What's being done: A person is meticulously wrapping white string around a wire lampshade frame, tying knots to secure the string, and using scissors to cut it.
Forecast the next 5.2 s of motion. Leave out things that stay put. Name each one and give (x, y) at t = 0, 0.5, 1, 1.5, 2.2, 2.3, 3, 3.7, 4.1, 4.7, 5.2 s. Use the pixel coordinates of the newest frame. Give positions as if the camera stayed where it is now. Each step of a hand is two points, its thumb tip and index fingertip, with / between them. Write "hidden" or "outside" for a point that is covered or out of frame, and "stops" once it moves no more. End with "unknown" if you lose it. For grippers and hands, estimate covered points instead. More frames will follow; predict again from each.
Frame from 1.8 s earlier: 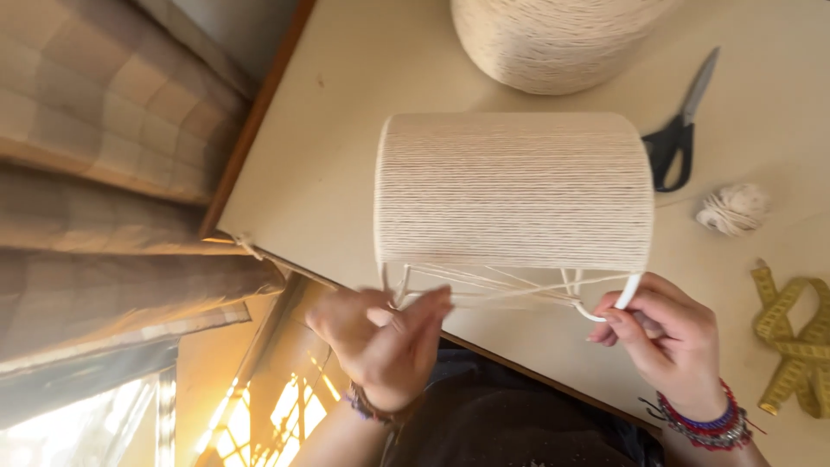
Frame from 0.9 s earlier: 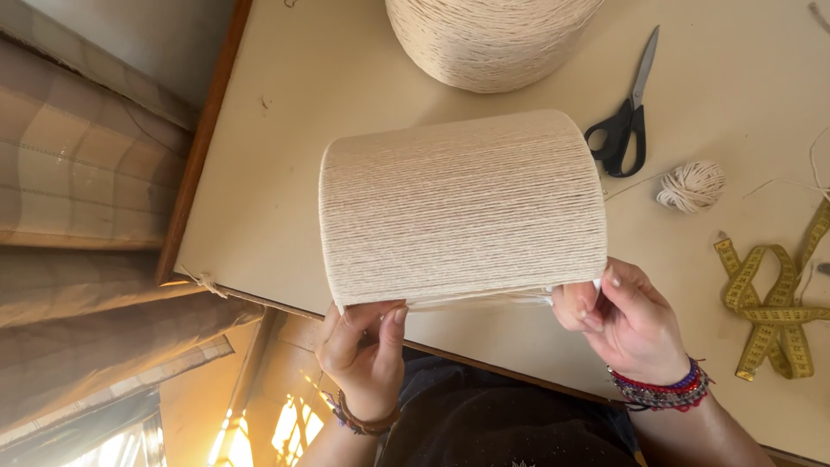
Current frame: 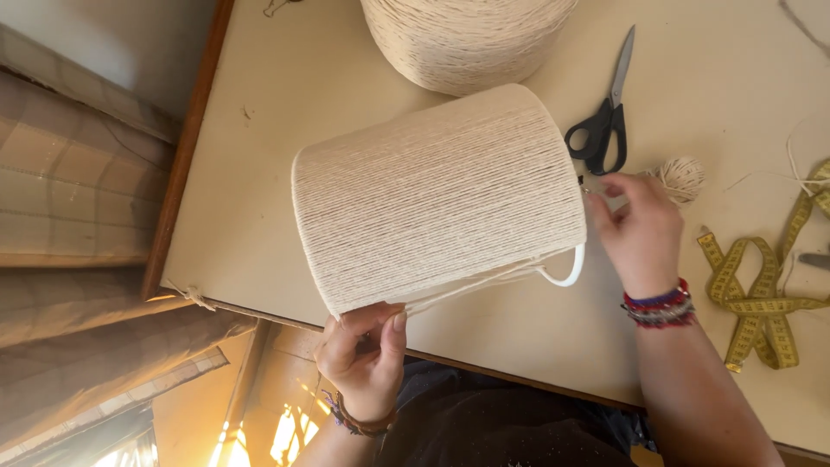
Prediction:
string-wrapped wire lampshade frame: (438, 202) (436, 203) (436, 203) (438, 205) (436, 209) (436, 210) (428, 207) (433, 206) (436, 209) (505, 224) (521, 247)
black binder clip: (581, 182) (625, 208) (598, 239) (585, 254) (582, 264) (582, 264) (570, 258) (573, 260) (572, 268) (527, 338) (421, 380)
left hand: (399, 316)/(395, 317) (395, 317)/(393, 316) (395, 316)/(392, 316) (394, 317)/(392, 317) (392, 320)/(388, 320) (392, 320)/(388, 320) (391, 319)/(387, 317) (393, 320)/(389, 318) (373, 340)/(390, 320) (422, 307)/(434, 314) (509, 295)/(512, 269)
right hand: (596, 194)/(601, 184) (632, 220)/(628, 208) (617, 253)/(628, 236) (598, 264)/(624, 250) (596, 276)/(624, 259) (598, 277)/(625, 259) (587, 281)/(612, 252) (593, 227)/(572, 202) (511, 240)/(511, 232) (593, 270)/(579, 260) (520, 324)/(521, 302)

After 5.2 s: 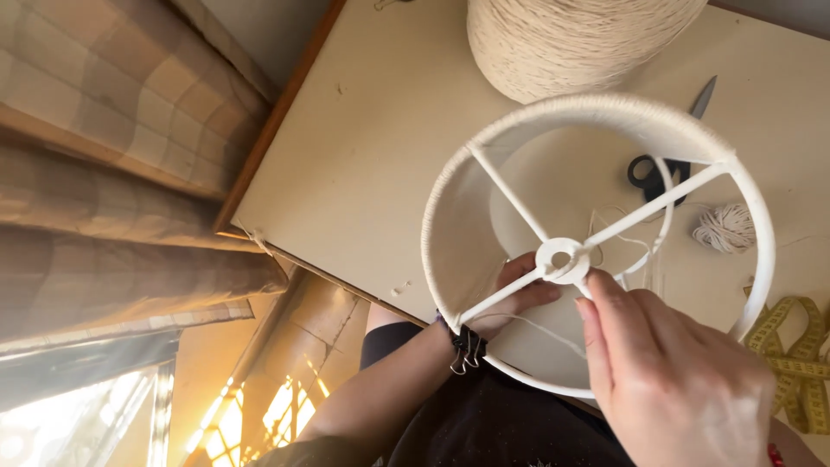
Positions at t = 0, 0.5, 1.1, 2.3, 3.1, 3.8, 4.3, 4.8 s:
string-wrapped wire lampshade frame: (590, 241) (585, 243) (596, 240) (536, 228) (526, 226) (524, 227) (547, 204) (555, 196)
black binder clip: (468, 345) (464, 345) (475, 353) (470, 363) (459, 355) (457, 354) (465, 334) (460, 287)
left hand: (559, 293)/(565, 271) (562, 293)/(570, 267) (553, 287)/(547, 271) (523, 261)/(539, 244) (546, 258)/(541, 243) (545, 256)/(539, 244) (540, 267)/(541, 250) (404, 288)/(396, 305)
right hand: (592, 294)/(596, 275) (576, 295)/(584, 273) (598, 298)/(598, 281) (538, 290)/(546, 288) (527, 281)/(528, 279) (529, 282)/(526, 277) (551, 251)/(557, 246) (580, 233)/(576, 220)

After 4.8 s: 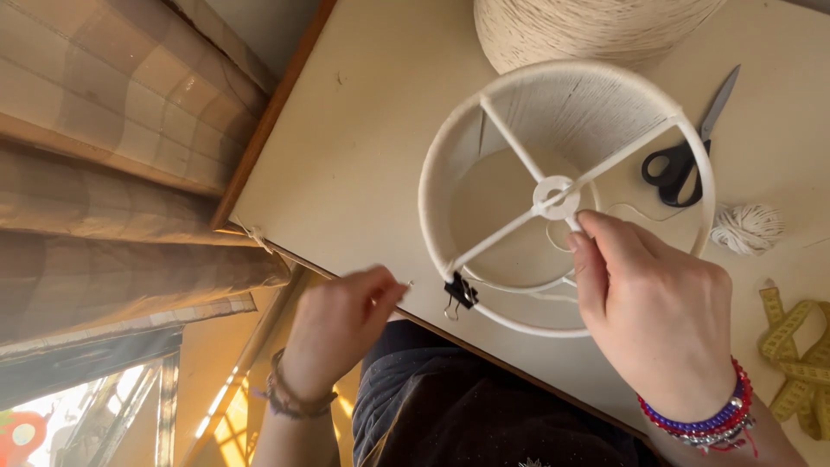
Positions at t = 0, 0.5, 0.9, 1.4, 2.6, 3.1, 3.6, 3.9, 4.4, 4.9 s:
string-wrapped wire lampshade frame: (563, 197) (568, 187) (578, 194) (588, 186) (580, 186) (582, 185) (584, 186) (583, 186) (583, 186) (587, 180)
black binder clip: (460, 292) (468, 272) (467, 279) (472, 273) (469, 274) (471, 273) (471, 273) (469, 275) (468, 277) (471, 271)
left hand: (402, 289)/(394, 306) (449, 305)/(459, 290) (455, 246)/(461, 240) (460, 207)/(470, 221) (472, 215)/(478, 217) (469, 212)/(476, 221) (470, 213)/(477, 222) (469, 212)/(479, 222) (471, 212)/(478, 221) (476, 210)/(480, 220)
right hand: (588, 237)/(584, 223) (621, 318)/(599, 307) (496, 270)/(488, 266) (481, 235)/(463, 245) (472, 242)/(459, 245) (476, 241)/(469, 242) (479, 240)/(469, 240) (472, 245)/(463, 245) (473, 247)/(465, 246) (480, 244)/(475, 247)

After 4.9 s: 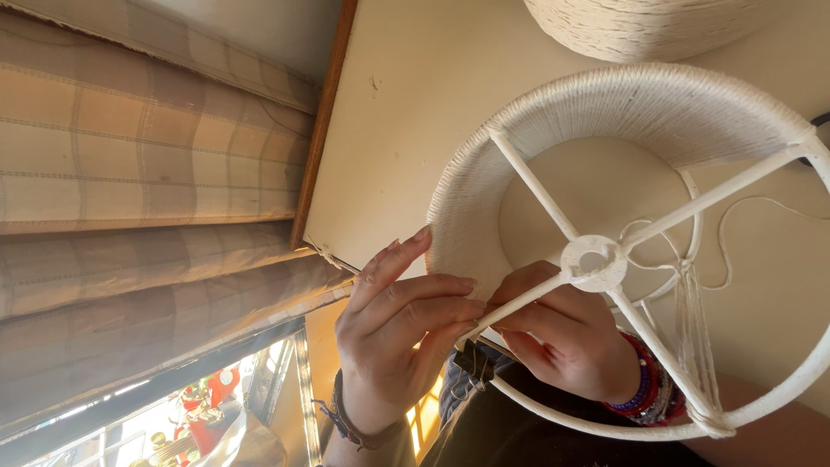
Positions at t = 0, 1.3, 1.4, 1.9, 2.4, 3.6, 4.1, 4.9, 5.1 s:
string-wrapped wire lampshade frame: (625, 252) (642, 265) (642, 264) (643, 265) (643, 268) (558, 230) (558, 230) (580, 218) (604, 183)
black binder clip: (473, 362) (473, 365) (473, 363) (473, 365) (474, 365) (478, 368) (478, 368) (555, 250) outside
small ball of white string: hidden hidden hidden hidden hidden outside (660, 451) (553, 391) (528, 386)
left hand: (465, 306)/(477, 309) (450, 327)/(470, 310) (450, 327)/(468, 311) (453, 329)/(463, 311) (447, 334)/(460, 312) (584, 420)/(567, 413) outside/(699, 405) (559, 400)/(596, 374) (541, 391)/(571, 369)
right hand: (495, 316)/(490, 319) (482, 332)/(485, 317) (482, 331)/(484, 318) (489, 341)/(490, 312) (518, 340)/(514, 313) outside outside/(693, 415) (705, 349)/(691, 329) outside

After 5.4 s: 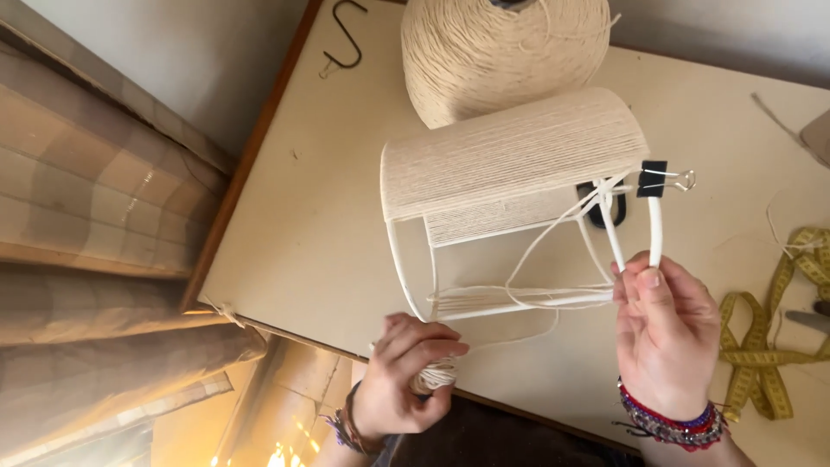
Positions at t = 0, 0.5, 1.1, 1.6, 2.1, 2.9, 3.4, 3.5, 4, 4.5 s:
black binder clip: (652, 179) (643, 179) (634, 155) (634, 155) (634, 155) (631, 154) (630, 154) (631, 147) (635, 159) (634, 157)
small ball of white string: (434, 374) (439, 358) (485, 384) (479, 421) (362, 247) (453, 239) (526, 252) (531, 249) (586, 229) (685, 307)
left hand: (447, 379)/(462, 352) (452, 367)/(463, 338) (489, 393)/(499, 360) (492, 445)/(515, 368) (374, 227)/(376, 222) (463, 245)/(474, 228) (535, 264)/(585, 224) (537, 267)/(581, 217) (569, 253)/(579, 198) (421, 263)/(439, 250)
right hand: (648, 276)/(632, 267) (634, 261)/(617, 261) (513, 391)/(495, 343) (514, 429)/(515, 417) (622, 319)/(615, 317) (602, 229)/(582, 217) (613, 227)/(586, 211) (614, 227)/(592, 210) (585, 265)/(584, 197) (684, 330)/(690, 274)

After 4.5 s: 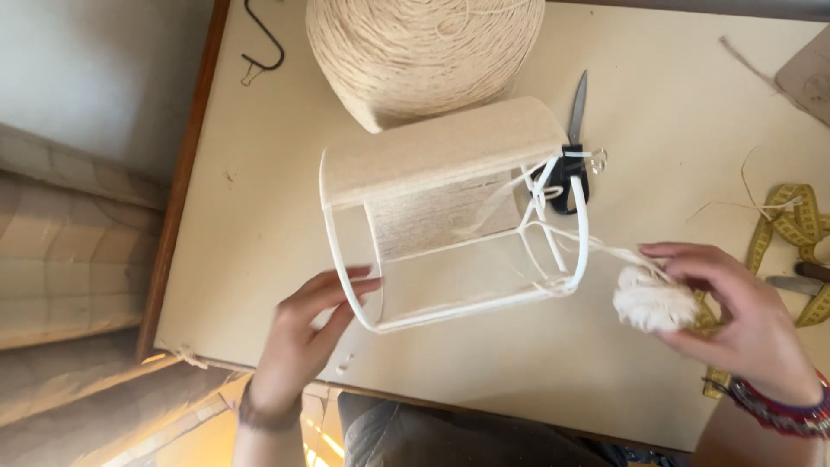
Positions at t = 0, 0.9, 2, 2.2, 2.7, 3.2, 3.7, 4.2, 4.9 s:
black binder clip: (573, 161) (573, 161) (569, 154) (569, 151) (581, 203) (575, 173) stops
small ball of white string: (654, 301) (657, 361) (463, 223) (478, 223) (494, 225) (512, 227) (552, 230) (632, 329) (626, 390)
left hand: (361, 296)/(380, 278) (275, 371)/(287, 391) (468, 252)/(481, 199) (481, 253)/(510, 176) (498, 233)/(528, 194) (522, 258)/(532, 193) (496, 234)/(508, 201) (418, 387)/(421, 383) (393, 443)/(399, 439)
right hand: (655, 324)/(657, 265) (663, 405)/(655, 326) (563, 221)/(537, 186) (551, 225)/(523, 181) (550, 265)/(524, 261) (534, 252)/(532, 215) (572, 251)/(579, 205) (643, 355)/(630, 303) (664, 411)/(593, 325)

